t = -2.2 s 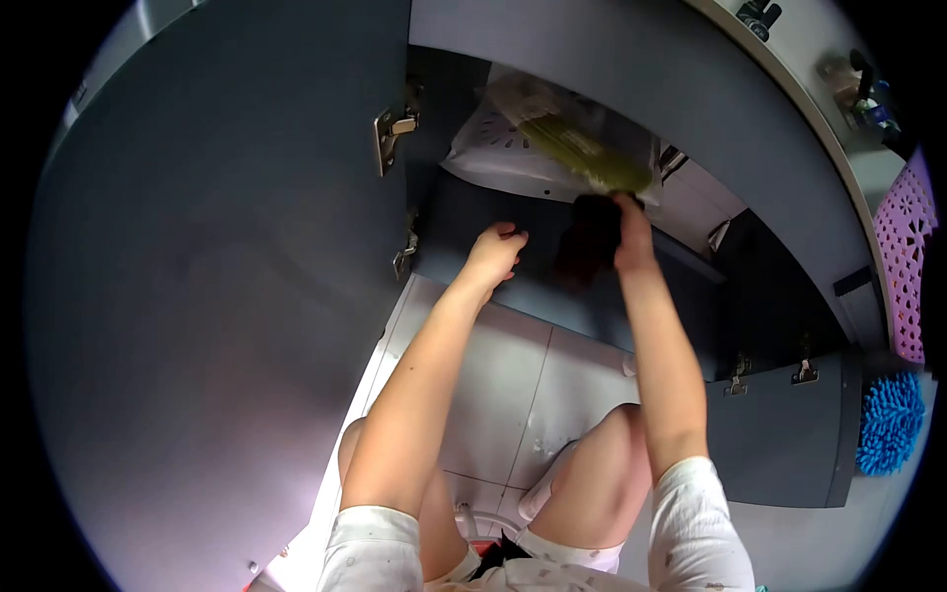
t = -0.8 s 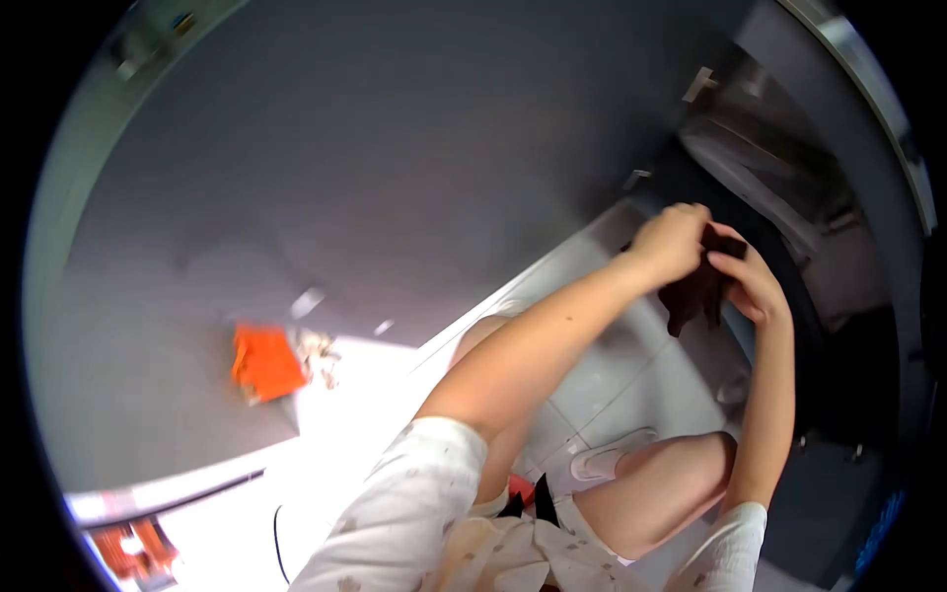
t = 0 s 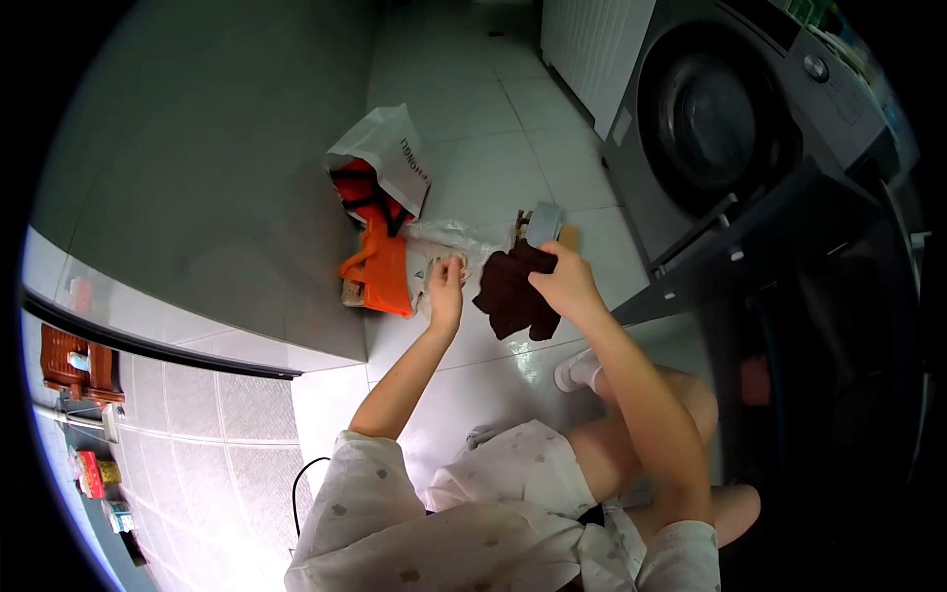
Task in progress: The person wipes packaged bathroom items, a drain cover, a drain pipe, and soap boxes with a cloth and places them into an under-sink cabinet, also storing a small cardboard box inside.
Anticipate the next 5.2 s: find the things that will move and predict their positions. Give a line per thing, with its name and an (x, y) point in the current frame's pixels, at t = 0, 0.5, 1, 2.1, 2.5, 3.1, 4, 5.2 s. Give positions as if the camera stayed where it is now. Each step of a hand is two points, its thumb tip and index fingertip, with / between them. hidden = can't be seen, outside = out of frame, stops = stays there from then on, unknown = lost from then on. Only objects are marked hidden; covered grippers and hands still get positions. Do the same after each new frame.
dark brown cloth: (516, 292) (535, 336) (539, 336) (562, 398) (562, 388) (516, 352) (572, 362) (572, 348)
white drain pipe in clear plastic bag: (448, 241) (448, 241) (419, 261) (504, 311) (494, 318) (476, 309) (502, 315) (515, 318)
left hand: (457, 262)/(456, 263) (482, 261)/(474, 268) (412, 282)/(413, 254) (510, 322)/(478, 325) (493, 324)/(476, 322) (467, 370)/(455, 329) (493, 341)/(482, 303) (468, 319)/(475, 264)
right hand: (532, 275)/(535, 256) (545, 321)/(544, 314) (536, 303)/(529, 315) (541, 383)/(542, 372) (537, 372)/(538, 359) (496, 318)/(504, 284) (573, 320)/(569, 317) (575, 305)/(574, 305)

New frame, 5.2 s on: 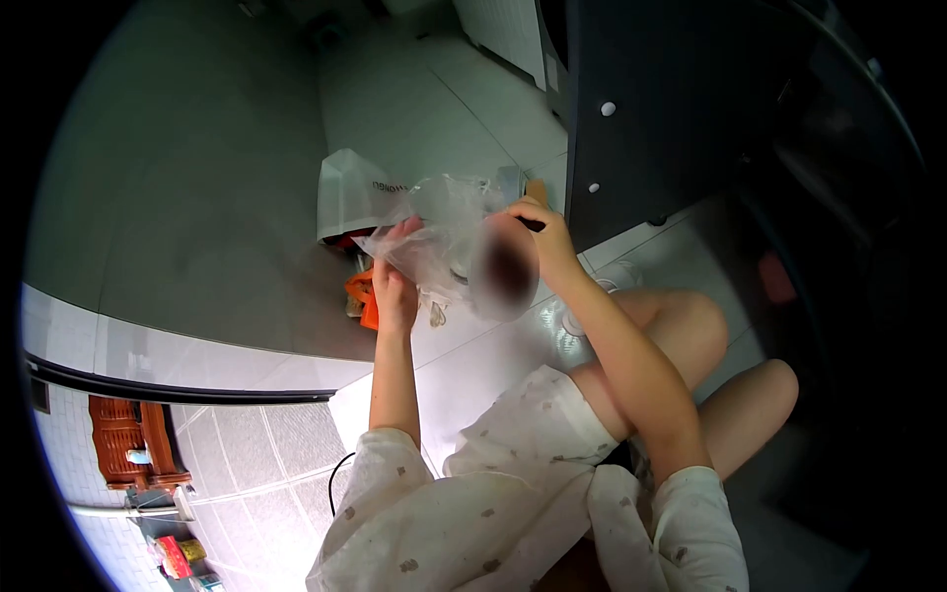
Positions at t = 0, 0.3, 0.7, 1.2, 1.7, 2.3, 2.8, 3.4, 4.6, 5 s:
dark brown cloth: (507, 266) (505, 276) (452, 246) (475, 219) (420, 233) (455, 237) (482, 226) (474, 297) (399, 299) (501, 268)
white drain pipe in clear plastic bag: (451, 259) (455, 255) (413, 220) (421, 271) (380, 222) (390, 252) (461, 234) (366, 228) (325, 292) (298, 272)
left hand: (394, 266)/(398, 225) (461, 257)/(449, 222) (378, 202)/(383, 170) (376, 248)/(402, 227) (362, 202)/(379, 182) (356, 188)/(366, 187) (326, 185)/(368, 123) (354, 207)/(344, 201) (256, 317)/(275, 278) (204, 307)/(223, 248)
right hand: (492, 225)/(495, 228) (486, 234)/(488, 233) (448, 274)/(437, 218) (438, 149)/(453, 151) (384, 278)/(387, 215) (428, 293)/(445, 201) (437, 269)/(445, 235) (457, 290)/(452, 259) (427, 344)/(422, 314) (511, 241)/(504, 245)

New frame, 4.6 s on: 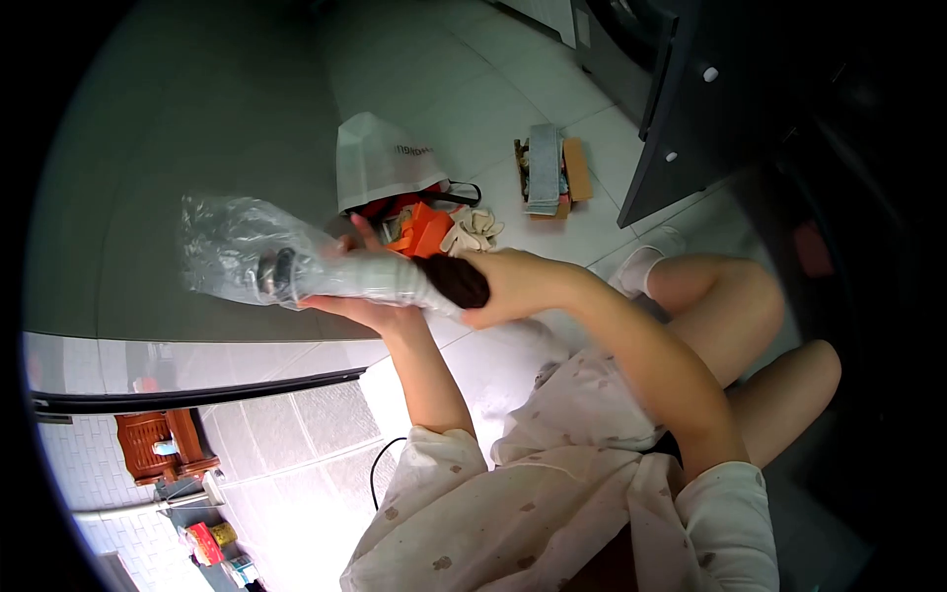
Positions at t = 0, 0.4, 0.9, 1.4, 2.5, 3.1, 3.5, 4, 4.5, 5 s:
dark brown cloth: (454, 280) (561, 239) (548, 236) (600, 210) (632, 253) (620, 269) (609, 244) (569, 223) (464, 249) (512, 259)
white drain pipe in clear plastic bag: (367, 277) (333, 256) (399, 253) (389, 257) (468, 235) (513, 207) (482, 220) (444, 220) (408, 260) (426, 251)
left hand: (285, 312)/(305, 265) (222, 309)/(238, 238) (272, 336)/(318, 273) (220, 318)/(254, 279) (480, 231)/(484, 206) (443, 271)/(471, 197) (430, 188)/(441, 164) (398, 208)/(432, 176) (356, 284)/(385, 213) (275, 277)/(297, 251)
right hand: (491, 332)/(479, 295) (573, 210)/(564, 214) (599, 192)/(549, 183) (570, 211)/(588, 193) (540, 282)/(544, 250) (536, 285)/(554, 253) (539, 275)/(551, 243) (547, 245)/(562, 187) (464, 290)/(466, 225) (520, 293)/(506, 228)

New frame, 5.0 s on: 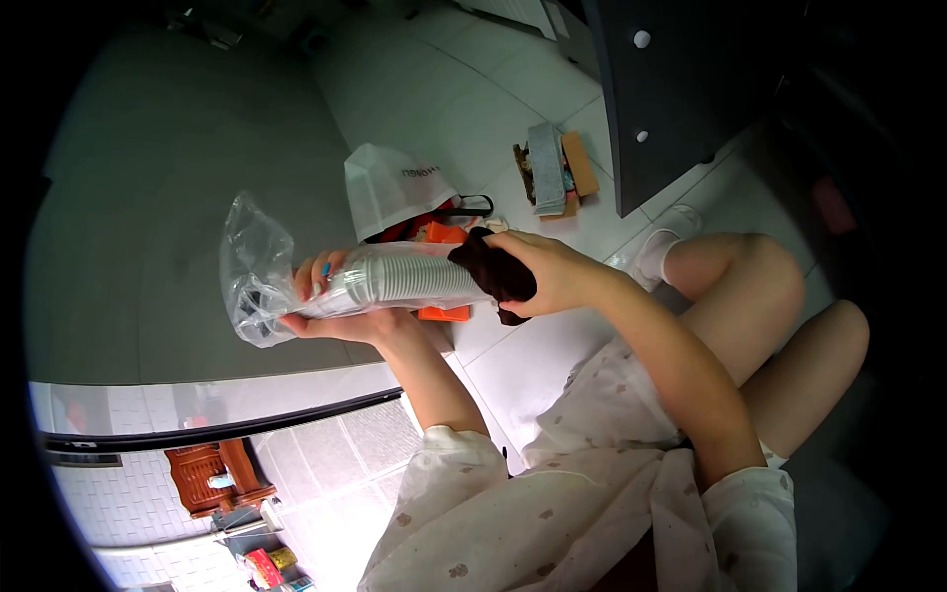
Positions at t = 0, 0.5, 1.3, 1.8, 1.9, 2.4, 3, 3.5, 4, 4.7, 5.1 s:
dark brown cloth: (496, 271) (485, 286) (499, 330) (501, 328) (509, 322) (473, 261) (544, 253) (556, 263) (592, 294) hidden hidden
white drain pipe in clear plastic bag: (407, 278) (398, 257) (515, 290) (521, 282) (485, 280) (380, 331) (357, 303) (488, 210) (563, 34) hidden (880, 180)
left hand: (279, 321)/(293, 296) (246, 344)/(258, 305) (358, 353)/(376, 264) (405, 309)/(402, 237) (368, 316)/(365, 254) (391, 340)/(378, 307) (372, 307)/(365, 275) (412, 437)/(371, 227) (653, 13)/outside unknown
right hand: (509, 303)/(485, 242) (485, 293)/(474, 240) (486, 310)/(477, 274) (512, 329)/(492, 277) (537, 323)/(511, 253) (483, 328)/(473, 254) (547, 298)/(543, 247) (485, 345)/(478, 265) (610, 332)/(667, 186) (877, 270)/(892, 232) (839, 269)/(844, 235)

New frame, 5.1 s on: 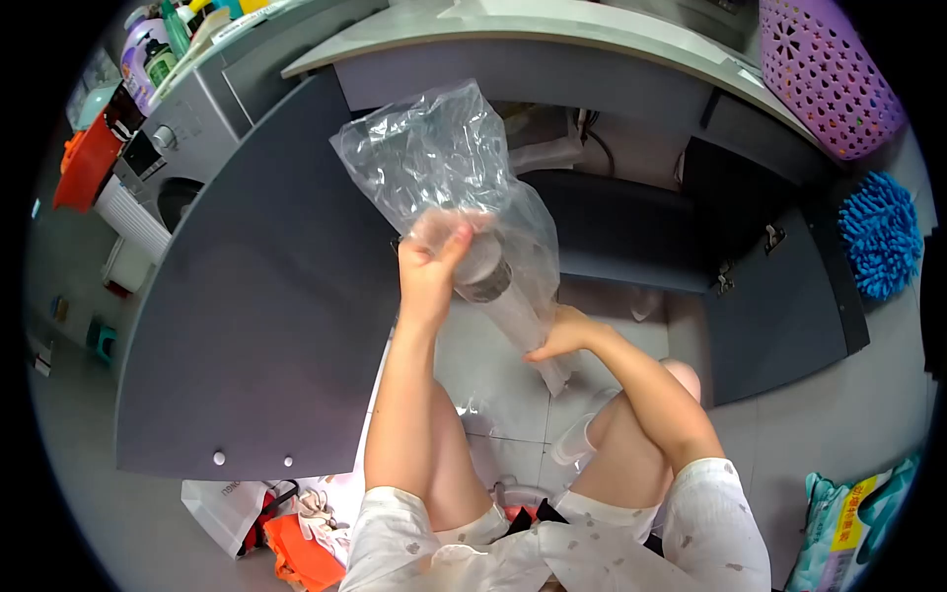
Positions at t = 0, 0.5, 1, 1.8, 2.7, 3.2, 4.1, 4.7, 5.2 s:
dark brown cloth: hidden (580, 301) (600, 279) (515, 221) (443, 243) (497, 241) (583, 247) stops
white drain pipe in clear plastic bag: (496, 274) (490, 285) (516, 297) (537, 334) (513, 325) (537, 332) (520, 270) (522, 294) (516, 318)
left hand: (468, 227)/(470, 230) (479, 242)/(476, 227) (472, 232)/(501, 236) (473, 243)/(531, 222) (443, 230)/(485, 207) (475, 240)/(517, 220) (422, 215)/(446, 178) (505, 244)/(504, 212) (507, 232)/(490, 217)
right hand: (531, 363)/(524, 322) (555, 271)/(553, 247) (590, 235)/(574, 232) (501, 205)/(505, 198) (440, 240)/(455, 209) (519, 184)/(525, 209) (578, 222)/(597, 212) (507, 231)/(504, 219) (485, 310)/(483, 307)

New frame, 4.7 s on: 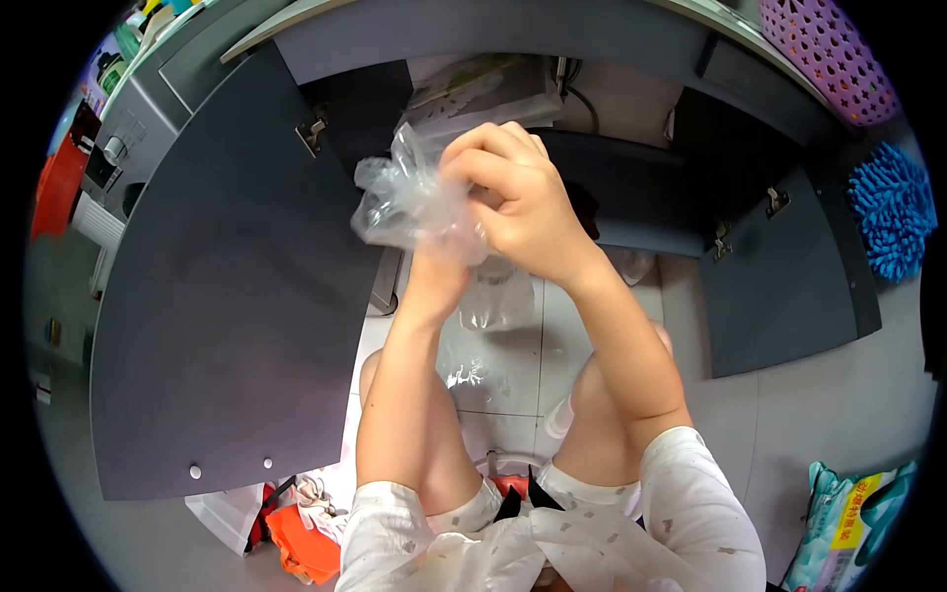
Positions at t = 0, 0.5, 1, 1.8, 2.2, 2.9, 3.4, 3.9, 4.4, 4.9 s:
white drain pipe in clear plastic bag: (488, 274) (487, 299) (527, 305) (480, 274) (447, 259) (460, 279) (509, 186) (495, 131) (455, 59) (454, 64)
left hand: (462, 216)/(465, 177) (470, 200)/(450, 184) (465, 249)/(514, 226) (459, 247)/(443, 172) (417, 232)/(418, 181) (433, 232)/(414, 180) (485, 286)/(437, 196) (466, 184)/(434, 129) (513, 254)/(520, 218) (506, 267)/(516, 231)
right hand: (464, 200)/(459, 187) (450, 292)/(451, 287) (493, 269)/(483, 276) (478, 275)/(457, 191) (475, 258)/(444, 175) (447, 281)/(428, 204) (642, 135)/(648, 126) (625, 152)/(619, 158) (525, 26)/(526, 25) (507, 21)/(502, 20)

